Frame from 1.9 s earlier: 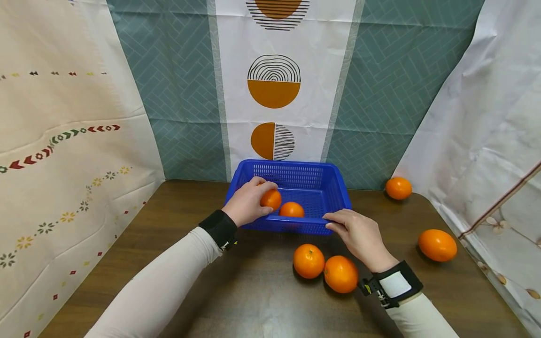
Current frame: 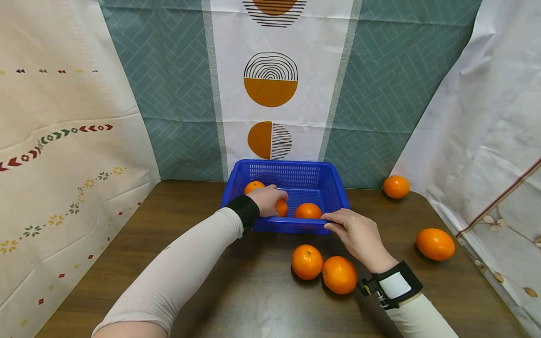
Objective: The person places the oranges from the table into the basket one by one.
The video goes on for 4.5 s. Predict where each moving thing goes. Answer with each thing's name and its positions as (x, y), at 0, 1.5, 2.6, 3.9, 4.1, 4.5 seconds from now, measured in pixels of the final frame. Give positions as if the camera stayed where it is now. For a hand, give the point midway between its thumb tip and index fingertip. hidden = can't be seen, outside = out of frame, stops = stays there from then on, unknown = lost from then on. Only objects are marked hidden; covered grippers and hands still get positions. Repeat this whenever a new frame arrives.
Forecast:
left hand: (282, 209) (285, 211) (279, 197) (259, 209) (257, 214) (252, 217)

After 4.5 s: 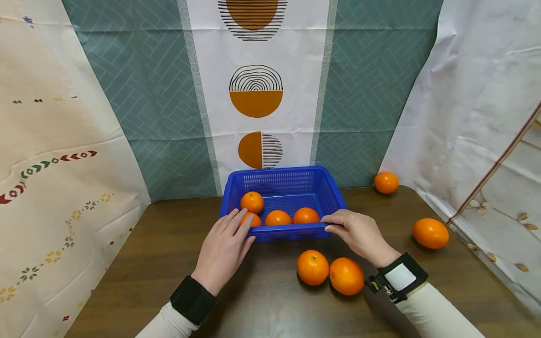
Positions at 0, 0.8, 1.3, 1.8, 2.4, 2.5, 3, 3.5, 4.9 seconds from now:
right hand: (322, 226) (321, 226) (321, 227) (321, 227) (319, 227) (319, 226) (321, 231) (322, 238) (322, 253)

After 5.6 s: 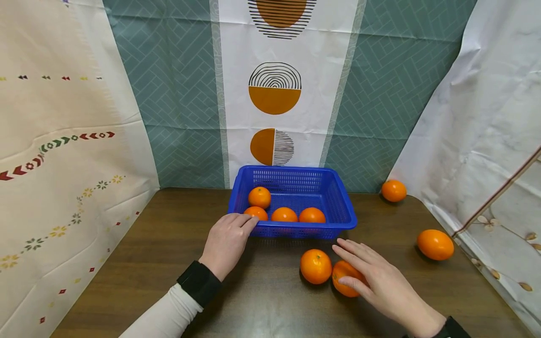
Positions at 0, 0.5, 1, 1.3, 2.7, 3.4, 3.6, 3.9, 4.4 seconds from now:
orange: (349, 279) (349, 279) (349, 279) (349, 279) (349, 276) (349, 274) (350, 269) (350, 262) (352, 250)
right hand: (333, 265) (334, 268) (334, 272) (334, 273) (335, 279) (335, 276) (336, 272) (338, 265) (339, 254)

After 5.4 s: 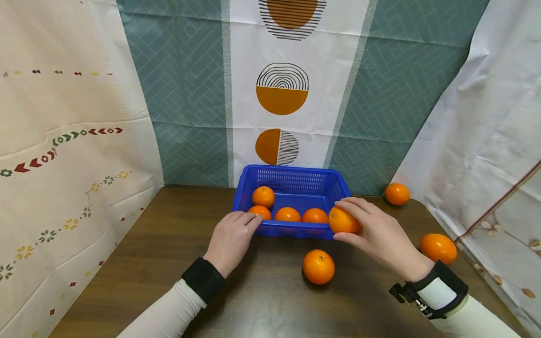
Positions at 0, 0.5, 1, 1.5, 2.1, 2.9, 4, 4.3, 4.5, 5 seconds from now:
orange: (345, 221) (329, 206) (316, 197) (304, 191) (295, 188) (291, 191) (284, 195) (284, 195) stops
right hand: (333, 222) (318, 207) (306, 198) (295, 191) (286, 187) (280, 190) (274, 195) stops

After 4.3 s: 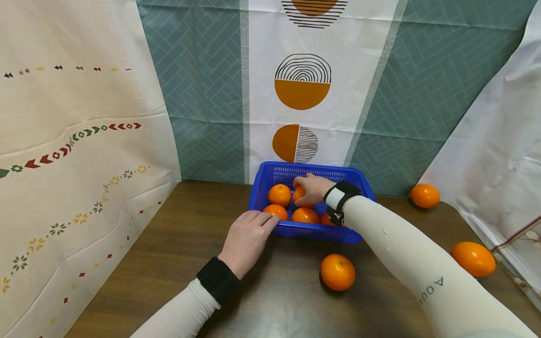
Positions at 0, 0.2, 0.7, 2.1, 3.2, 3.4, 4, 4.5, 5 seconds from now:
right hand: (292, 195) (292, 197) (292, 197) (294, 194) (300, 214) (301, 220) (303, 239) (306, 252) (313, 263)

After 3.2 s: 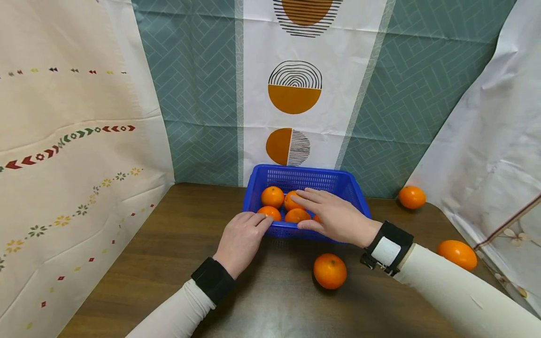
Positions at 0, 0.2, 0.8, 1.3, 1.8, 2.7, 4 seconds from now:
right hand: (293, 213) (294, 219) (297, 237) (300, 250) (306, 260) (312, 271) (318, 279)

